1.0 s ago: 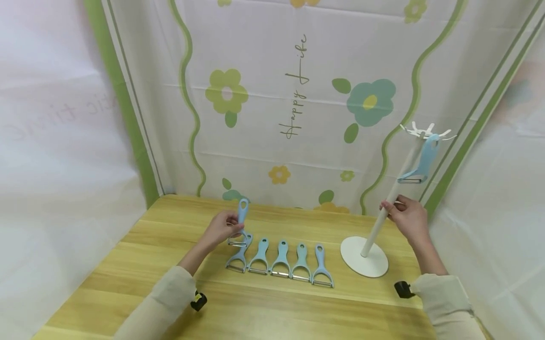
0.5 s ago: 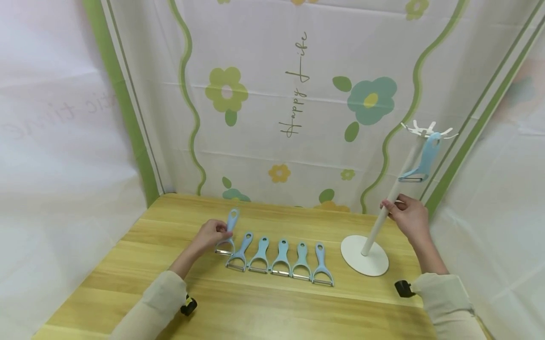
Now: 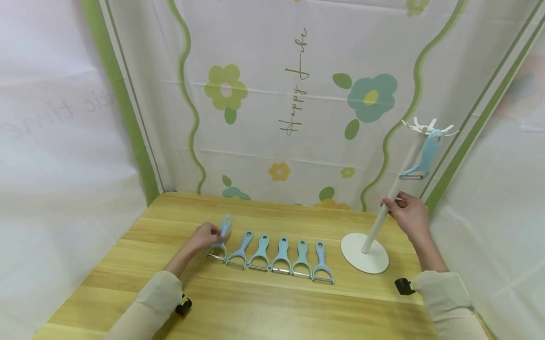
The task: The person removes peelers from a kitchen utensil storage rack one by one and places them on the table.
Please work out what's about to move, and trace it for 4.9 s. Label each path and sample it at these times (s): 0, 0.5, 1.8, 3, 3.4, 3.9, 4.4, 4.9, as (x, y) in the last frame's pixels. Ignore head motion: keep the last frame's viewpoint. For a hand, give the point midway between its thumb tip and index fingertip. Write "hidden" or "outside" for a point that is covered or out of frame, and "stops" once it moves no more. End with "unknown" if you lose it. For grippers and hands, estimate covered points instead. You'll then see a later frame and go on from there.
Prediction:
light blue Y-shaped peeler: (427, 157) (427, 157) (427, 157) (427, 157) (427, 157) (427, 157) (430, 159) (441, 148)
left hand: (222, 243) (220, 248) (225, 235) (345, 205) (382, 186) (422, 165) (432, 164) (442, 158)

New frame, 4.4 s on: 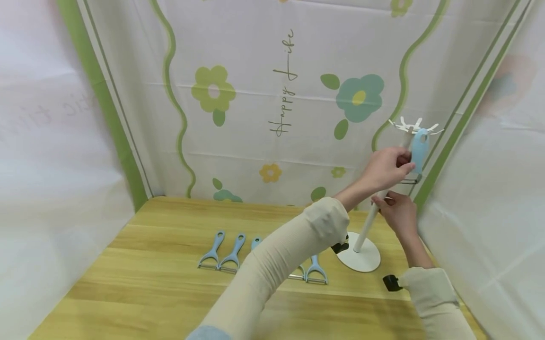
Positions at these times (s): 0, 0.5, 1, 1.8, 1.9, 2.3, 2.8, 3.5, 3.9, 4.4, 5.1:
light blue Y-shaped peeler: (417, 158) (427, 146) (406, 155) (360, 175) (355, 176) (339, 180) (319, 190) (275, 205) (263, 211) (242, 220) (211, 231)
left hand: (419, 162) (428, 156) (409, 164) (363, 183) (358, 184) (343, 187) (321, 197) (276, 213) (263, 219) (242, 227) (209, 236)

